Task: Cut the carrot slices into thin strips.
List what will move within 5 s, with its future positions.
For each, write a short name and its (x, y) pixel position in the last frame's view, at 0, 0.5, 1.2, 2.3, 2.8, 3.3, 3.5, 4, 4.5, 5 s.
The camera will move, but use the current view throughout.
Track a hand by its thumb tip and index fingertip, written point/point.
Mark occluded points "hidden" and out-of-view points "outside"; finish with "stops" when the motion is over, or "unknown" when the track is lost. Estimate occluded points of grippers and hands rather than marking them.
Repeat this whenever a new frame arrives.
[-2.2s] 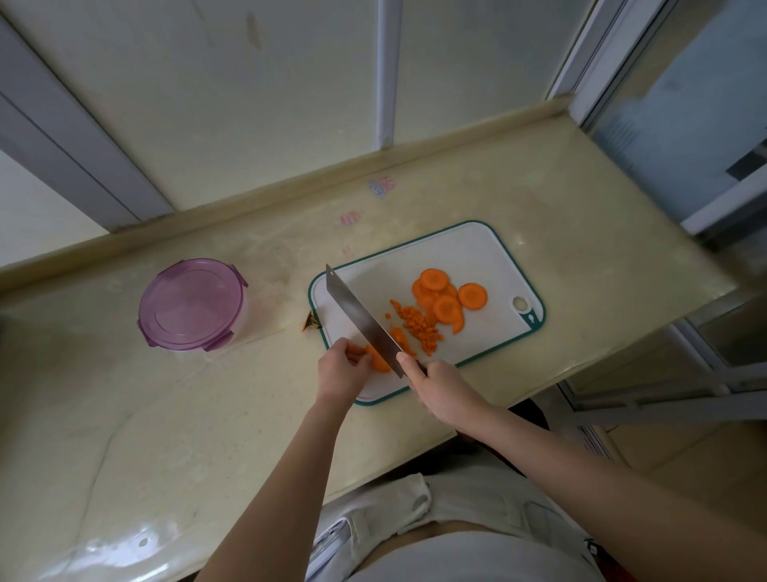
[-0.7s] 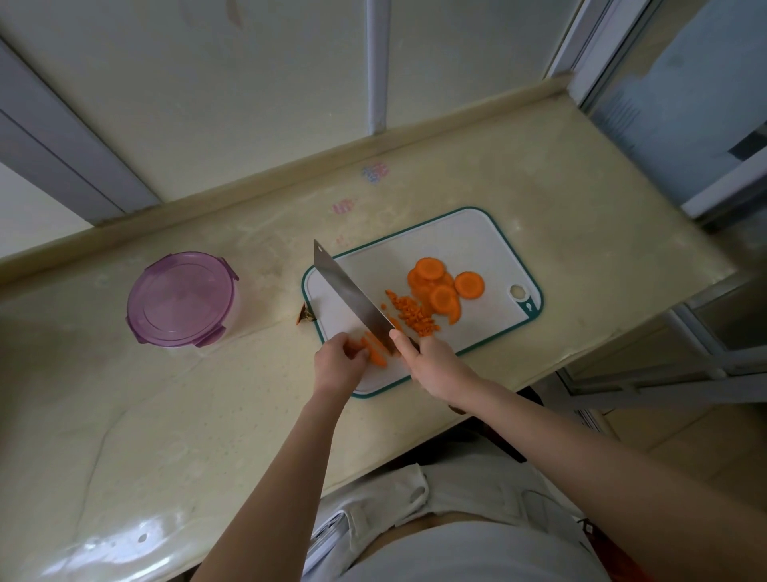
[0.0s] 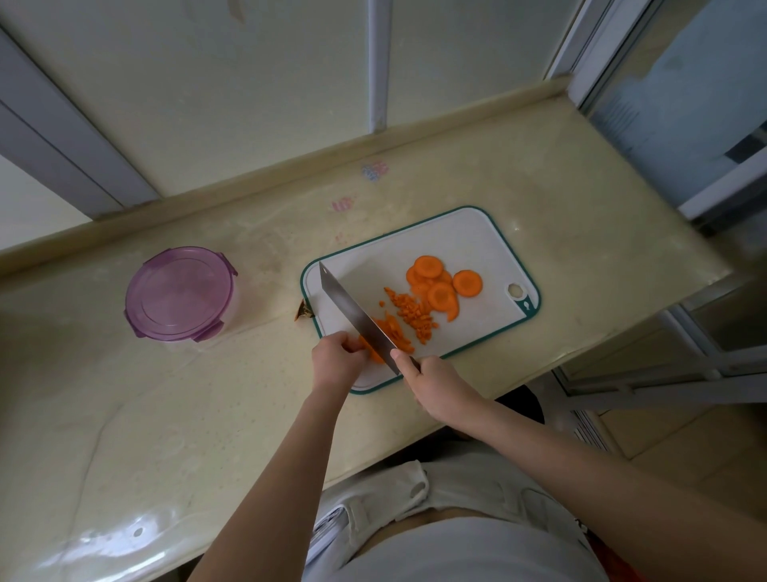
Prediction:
steel cleaver with wooden handle: (367, 324) (359, 325) (359, 307) (362, 325) (356, 318) (355, 305) (364, 297) (404, 279) (418, 278) (422, 277)
bunch of carrot strips: (373, 346) (375, 343) (372, 349) (381, 341) (381, 340) (378, 349) (378, 345) (390, 334) (391, 336) (392, 344)
left hand: (360, 349)/(362, 352) (361, 347)/(364, 347) (364, 348)/(361, 348) (355, 348)/(363, 348) (356, 347)/(362, 347) (360, 349)/(362, 353) (359, 348)/(360, 351) (414, 336)/(366, 309) (381, 320)/(371, 302) (399, 358)/(405, 330)
right hand: (390, 350)/(417, 390) (384, 348)/(405, 380) (383, 329)/(409, 367) (386, 356)/(405, 387) (377, 342)/(393, 377) (379, 326)/(401, 364) (389, 320)/(409, 360) (426, 305)/(437, 345) (440, 306)/(450, 347) (442, 306)/(450, 349)

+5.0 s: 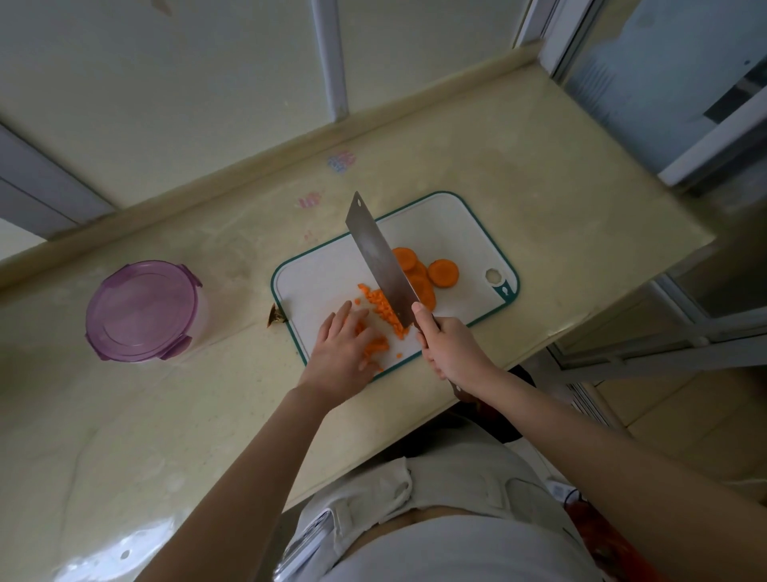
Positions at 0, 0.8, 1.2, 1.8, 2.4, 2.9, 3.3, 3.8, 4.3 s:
steel cleaver with wooden handle: (389, 275) (381, 284) (374, 277) (346, 352) (346, 370) (349, 362) (360, 335) (361, 274) (361, 273)
bunch of carrot strips: (369, 343) (363, 340) (358, 343) (380, 337) (372, 333) (364, 317) (349, 263) (350, 337) (356, 344)
left hand: (377, 357)/(381, 327) (371, 347)/(375, 324) (354, 341)/(359, 323) (386, 341)/(381, 294) (375, 340)/(376, 335) (368, 313)/(365, 318) (347, 261)/(349, 261) (328, 312)/(328, 306) (360, 348)/(364, 308)
right hand: (412, 303)/(423, 346) (404, 312)/(418, 354) (402, 317)/(422, 351) (388, 375)/(419, 370) (381, 385)/(408, 366) (388, 383)/(413, 362) (389, 358)/(422, 356) (387, 314)/(405, 348) (387, 313)/(400, 346)

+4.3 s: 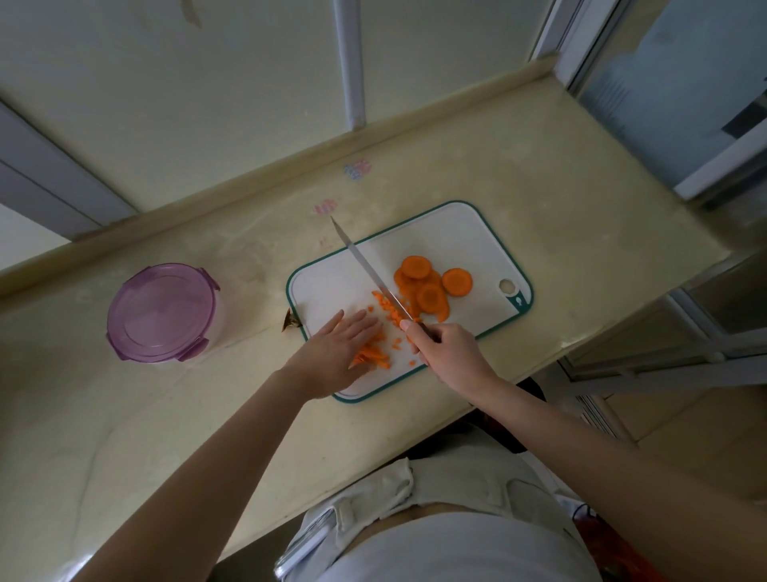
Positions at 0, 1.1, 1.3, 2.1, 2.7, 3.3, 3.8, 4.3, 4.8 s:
steel cleaver with wooden handle: (378, 281) (370, 286) (369, 285) (376, 286) (366, 288) (382, 288) (374, 300) (367, 290) (373, 287)
bunch of carrot strips: (369, 350) (354, 338) (354, 338) (367, 337) (357, 337) (375, 334) (372, 333) stops
left hand: (373, 354)/(378, 315) (311, 361)/(320, 344) (308, 367)/(318, 354) (364, 325)/(361, 316) (330, 319)/(330, 310) (378, 338)/(372, 329) (373, 344)/(374, 339) (375, 349)/(376, 343) (374, 333)/(360, 306)
right hand: (402, 321)/(415, 354) (396, 324)/(410, 359) (396, 324)/(409, 358) (401, 328)/(414, 363) (393, 328)/(405, 364) (404, 327)/(414, 364) (397, 332)/(414, 372) (391, 321)/(407, 358) (396, 320)/(413, 357)

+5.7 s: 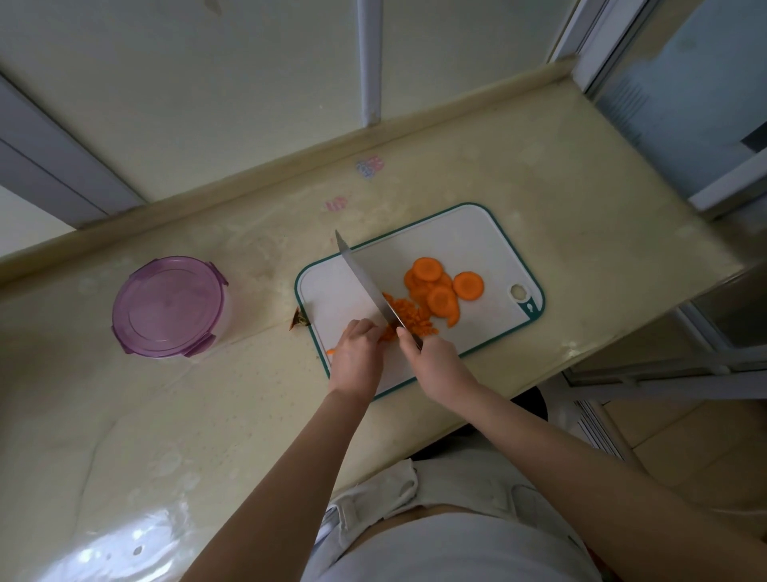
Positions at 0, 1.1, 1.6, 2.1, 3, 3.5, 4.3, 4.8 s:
left hand: (382, 347)/(386, 339) (384, 342)/(385, 336) (381, 338)/(377, 323) (380, 342)/(380, 336) (377, 341)/(372, 329) (380, 347)/(378, 341) (377, 340)/(375, 335) (370, 345)/(372, 339)
right hand: (399, 328)/(417, 365) (397, 332)/(419, 368) (406, 331)/(429, 372) (395, 344)/(418, 381) (399, 338)/(424, 376) (393, 335)/(417, 371) (398, 324)/(421, 363) (398, 339)/(425, 376)

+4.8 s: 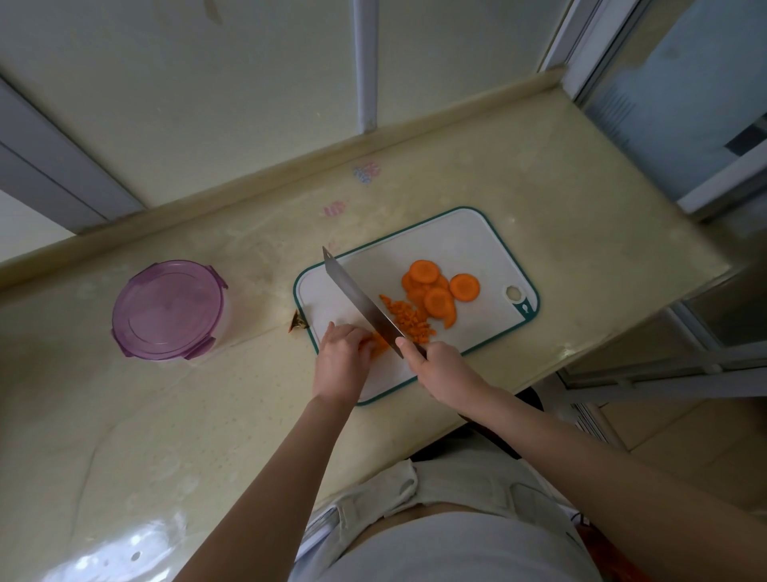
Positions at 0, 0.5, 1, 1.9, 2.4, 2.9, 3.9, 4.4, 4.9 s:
steel cleaver with wooden handle: (368, 310) (356, 306) (365, 300) (359, 310) (374, 306) (360, 313) (369, 305) (362, 313) (351, 311)
left hand: (369, 346)/(371, 341) (368, 346)/(372, 344) (375, 351)/(361, 327) (369, 356)/(365, 340) (370, 362)/(362, 339) (370, 364)/(364, 339) (370, 358)/(361, 327) (368, 350)/(364, 335) (366, 356)/(366, 346)
right hand: (396, 339)/(424, 376) (386, 343)/(411, 375) (395, 333)/(418, 366) (387, 348)/(411, 382) (397, 335)/(420, 374) (388, 345)/(412, 381) (396, 339)/(418, 377) (388, 344)/(414, 384) (378, 346)/(404, 381)

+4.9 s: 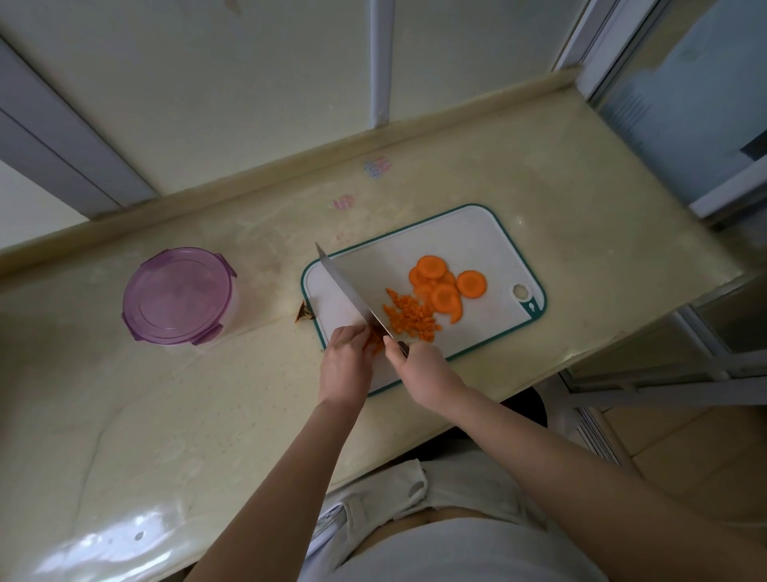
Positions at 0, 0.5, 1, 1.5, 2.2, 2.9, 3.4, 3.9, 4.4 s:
steel cleaver with wooden handle: (358, 302) (377, 292) (368, 311) (355, 314) (384, 287) (401, 287) (402, 284) (378, 303) (386, 302)
left hand: (371, 349)/(371, 338) (374, 340)/(367, 323) (369, 343)/(356, 319) (359, 362)/(363, 341) (373, 350)/(364, 333) (377, 361)/(373, 357) (395, 344)/(385, 336) (377, 351)/(348, 313) (371, 354)/(353, 331)
right hand: (383, 338)/(408, 374) (401, 322)/(419, 361) (393, 339)/(421, 378) (385, 348)/(409, 381) (409, 315)/(431, 352) (424, 318)/(440, 357) (425, 318)/(440, 359) (404, 333)/(424, 372) (409, 332)/(428, 371)

